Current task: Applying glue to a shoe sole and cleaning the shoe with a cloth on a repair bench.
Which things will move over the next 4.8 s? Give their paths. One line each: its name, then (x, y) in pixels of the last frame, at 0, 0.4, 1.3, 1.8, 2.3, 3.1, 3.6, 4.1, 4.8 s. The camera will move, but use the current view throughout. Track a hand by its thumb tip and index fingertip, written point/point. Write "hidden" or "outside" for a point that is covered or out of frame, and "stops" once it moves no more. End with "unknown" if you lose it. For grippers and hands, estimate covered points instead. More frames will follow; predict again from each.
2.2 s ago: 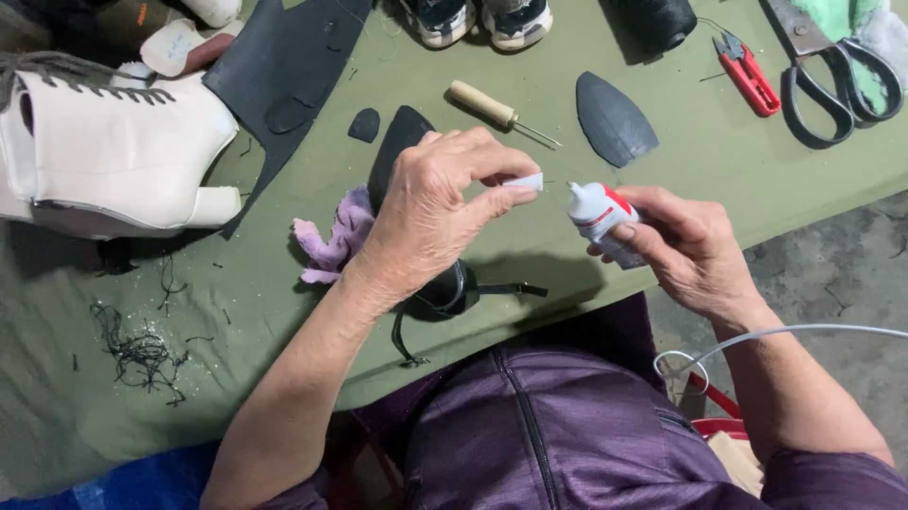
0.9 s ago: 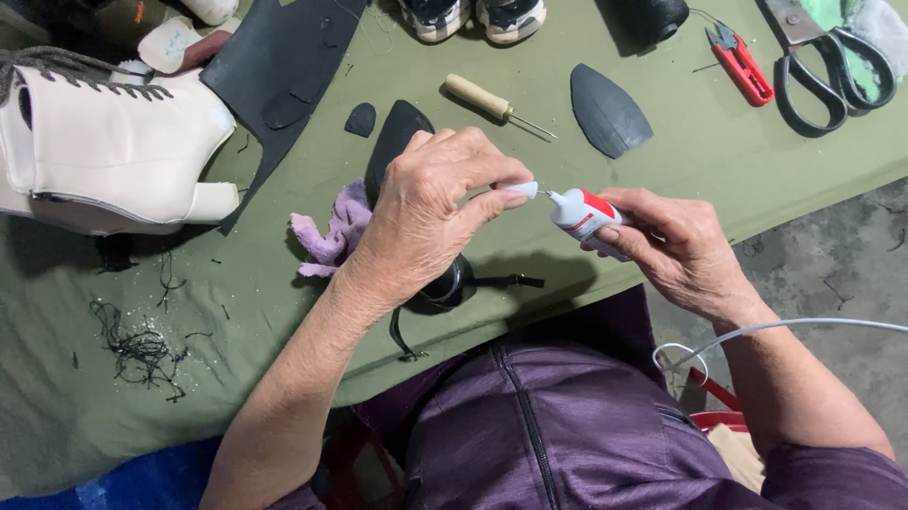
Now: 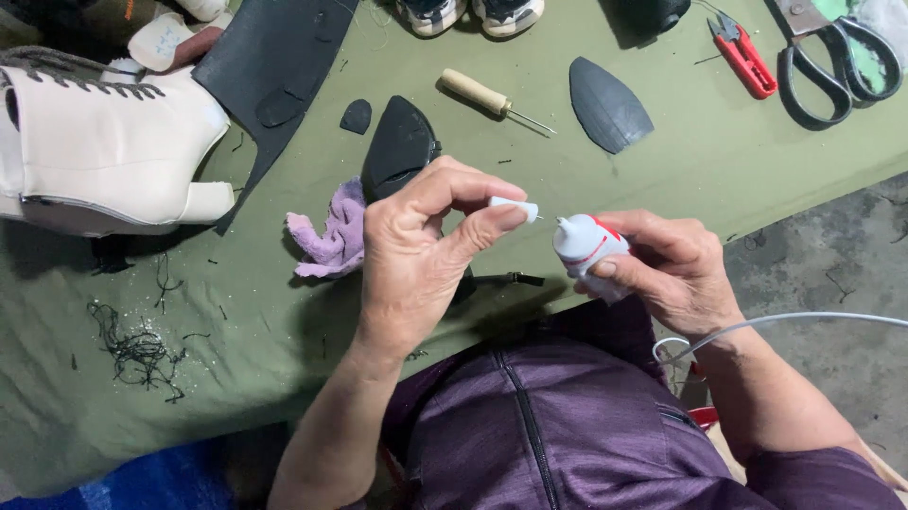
white and red glue bottle: (593, 255) (582, 269) (579, 269) (579, 271) (578, 285) stops
small white glue cap: (516, 208) (509, 223) (507, 230) (508, 232) (508, 240) stops
left hand: (523, 208)/(519, 201) (517, 220)/(510, 219) (518, 228)/(509, 229) (521, 230)/(511, 232) (518, 239)/(513, 244) stops
right hand: (595, 265)/(588, 229) (588, 281)/(581, 244) (584, 284)/(577, 246) (584, 284)/(576, 249) (583, 301)/(558, 266) (584, 295)/(571, 255) stops

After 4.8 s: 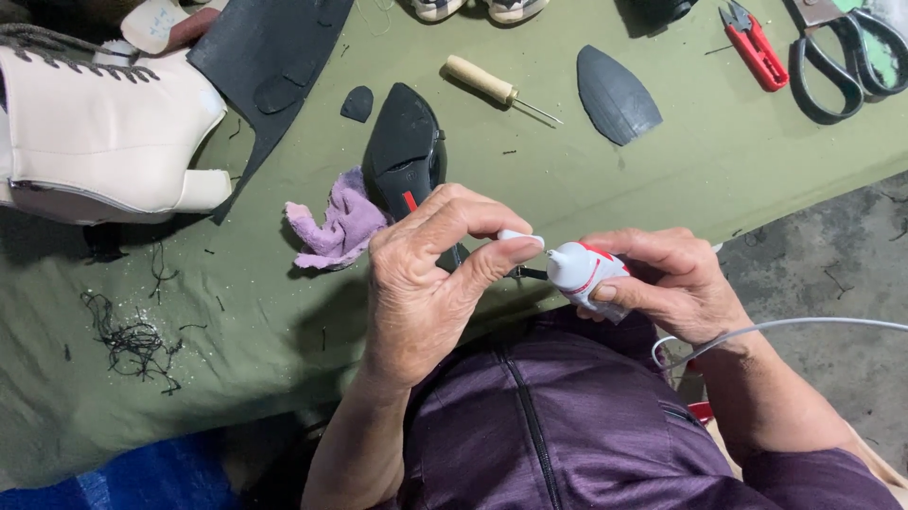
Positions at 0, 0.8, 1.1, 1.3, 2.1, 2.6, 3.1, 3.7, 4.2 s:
left hand: (534, 238)/(524, 239) (536, 235)/(526, 240) (540, 233)/(521, 238) (527, 219)/(517, 225) (519, 230)/(498, 235) (522, 231)/(499, 240) (545, 239)/(525, 243) (485, 198)/(447, 118) (337, 237)/(307, 207)

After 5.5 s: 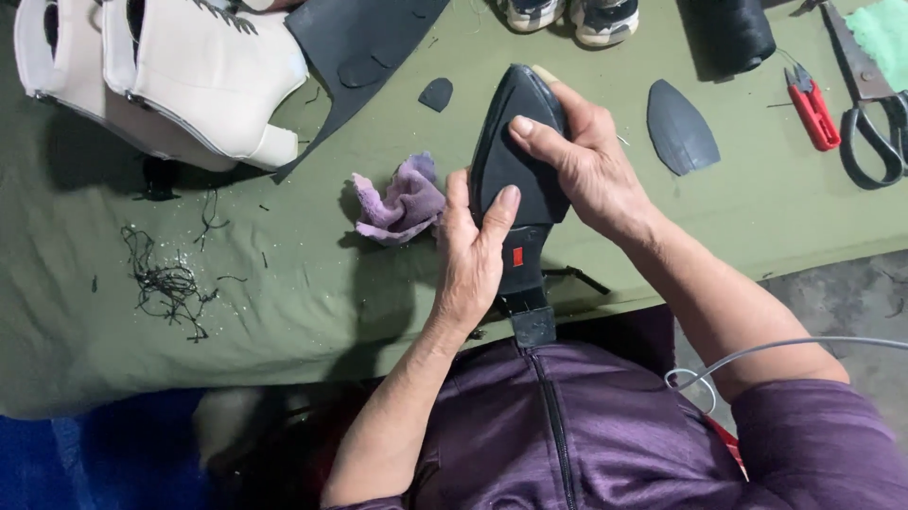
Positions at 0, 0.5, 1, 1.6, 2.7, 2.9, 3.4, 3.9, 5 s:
black high-heeled shoe: (519, 210) (508, 203) (495, 203) (498, 200) (488, 199) (479, 187) (504, 176) (508, 176) (559, 164)
wooden-handled awl: (580, 100) (580, 100) (580, 100) (572, 95) (526, 129) (570, 64) (572, 91) stops
left hand: (509, 189)/(500, 182) (500, 184)/(489, 160) (492, 165)/(466, 151) (487, 184)/(485, 164) (479, 179)/(464, 161) (456, 167)/(455, 141) (487, 161)/(479, 130) (477, 157)/(481, 125) (536, 123)/(521, 114)
right hand: (516, 121)/(511, 82) (479, 94)/(490, 112) (490, 149)/(502, 154) (581, 117)/(589, 100) (553, 144)/(552, 144) (585, 80)/(595, 84) (561, 82)/(482, 85) (537, 140)/(515, 107) (525, 86)/(528, 85)

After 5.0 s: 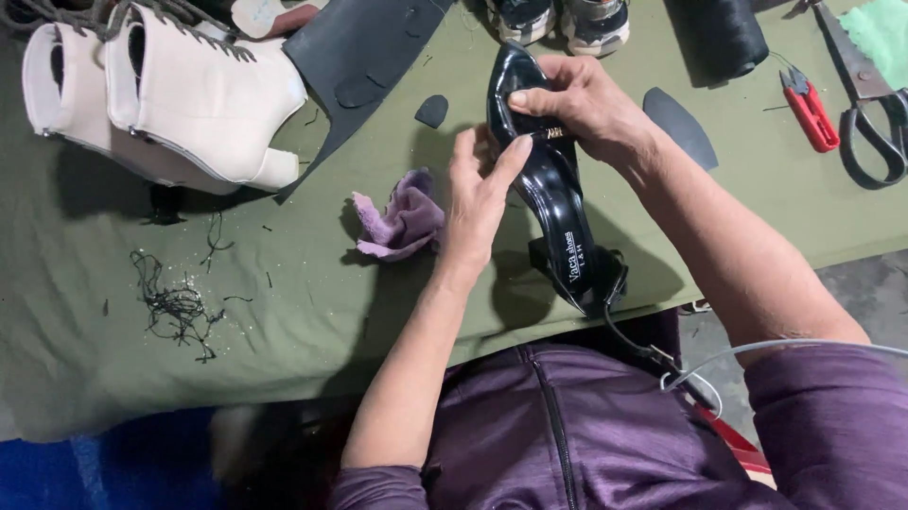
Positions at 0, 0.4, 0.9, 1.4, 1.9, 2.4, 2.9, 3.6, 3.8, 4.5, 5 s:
black high-heeled shoe: (548, 181) (541, 174) (403, 93) (527, 156) (538, 189) (519, 215) (519, 205) (528, 201) (488, 199) (471, 204) (466, 186)
purple cloth: (397, 220) (397, 220) (397, 220) (397, 220) (397, 220) (397, 220) (382, 98) (500, 46) (494, 124) (465, 177) (468, 189)
left hand: (524, 140)/(511, 129) (511, 141)/(470, 100) (341, 100)/(264, 105) (509, 102)/(473, 57) (522, 156)/(508, 141) (482, 167)/(466, 146) (488, 162)/(479, 143) (516, 172)/(489, 126) (473, 173)/(442, 135) (464, 162)/(430, 129) (458, 168)/(421, 145)
right hand: (513, 103)/(517, 101) (480, 104)/(479, 93) (764, 210)/(682, 293) (599, 68)/(563, 47) (525, 82)/(545, 106) (396, 135)/(411, 162) (380, 81)/(361, 104) (530, 77)/(513, 43) (519, 139)/(506, 127) (478, 194)/(478, 194) (476, 211)/(461, 201)

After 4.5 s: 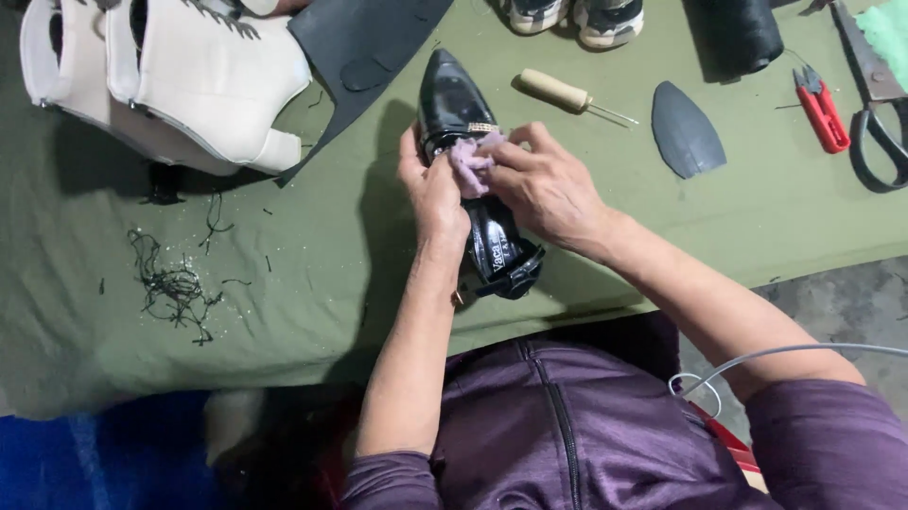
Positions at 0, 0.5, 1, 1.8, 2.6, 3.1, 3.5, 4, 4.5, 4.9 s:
black high-heeled shoe: (478, 191) (474, 172) (471, 165) (467, 163) (427, 133) (416, 127) (311, 163) (245, 190) (371, 117) (380, 140)
purple cloth: (474, 163) (476, 175) (464, 168) (510, 211) (513, 129) (601, 106) (524, 174) (514, 196) (489, 193) (546, 209)
left hand: (473, 149)/(440, 113) (467, 154)/(430, 129) (459, 138)/(425, 116) (450, 125)/(409, 106) (398, 113)/(357, 88) (372, 83)/(377, 76) (243, 134)/(247, 118) (169, 182)/(177, 164) (311, 93)/(285, 98) (361, 91)/(370, 61)
right hand: (486, 181)/(487, 181) (484, 199)/(469, 188) (466, 178)/(447, 150) (529, 226)/(531, 227) (512, 148)/(508, 152) (612, 114)/(603, 112) (531, 181)/(476, 190) (512, 238)/(515, 226) (489, 184)/(471, 179) (552, 206)/(539, 206)

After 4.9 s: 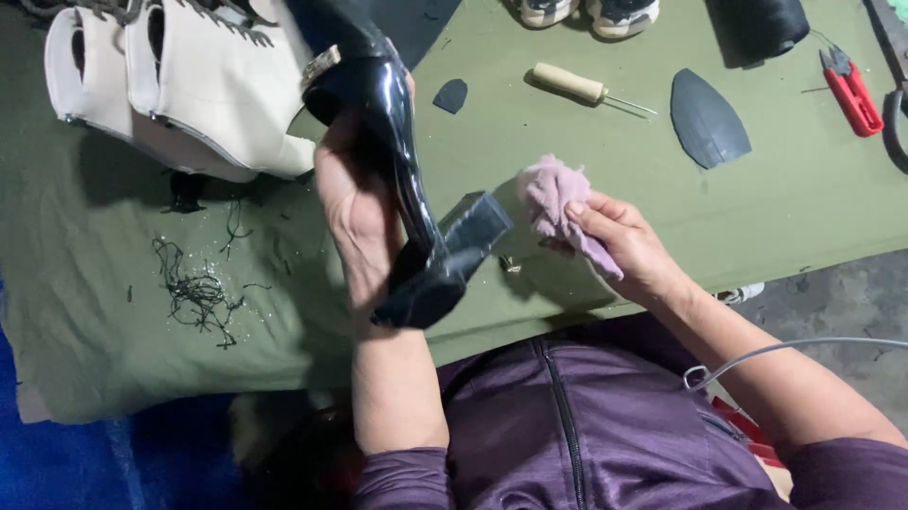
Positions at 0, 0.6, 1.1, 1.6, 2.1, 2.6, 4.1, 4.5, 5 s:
black high-heeled shoe: (390, 142) (400, 170) (343, 275) (411, 202) (379, 188) (446, 151) (436, 158) (440, 157) (450, 166)
purple cloth: (560, 205) (521, 219) (540, 218) (547, 194) (532, 221) (567, 181) (404, 153) (406, 153) (417, 154)
left hand: (370, 94)/(378, 63) (349, 105)/(334, 28) (315, 175)/(361, 142) (390, 188)/(395, 93) (351, 124)/(341, 65) (407, 127)/(371, 137) (367, 130)/(332, 160) (368, 130)/(333, 159) (395, 173)/(396, 169)
right hand: (566, 202)/(553, 202) (541, 260)/(542, 248) (577, 287)/(564, 262) (577, 275)/(561, 249) (581, 236)/(565, 267) (569, 180)/(562, 200) (429, 175)/(431, 176) (450, 150)/(423, 172) (439, 160)/(440, 173)

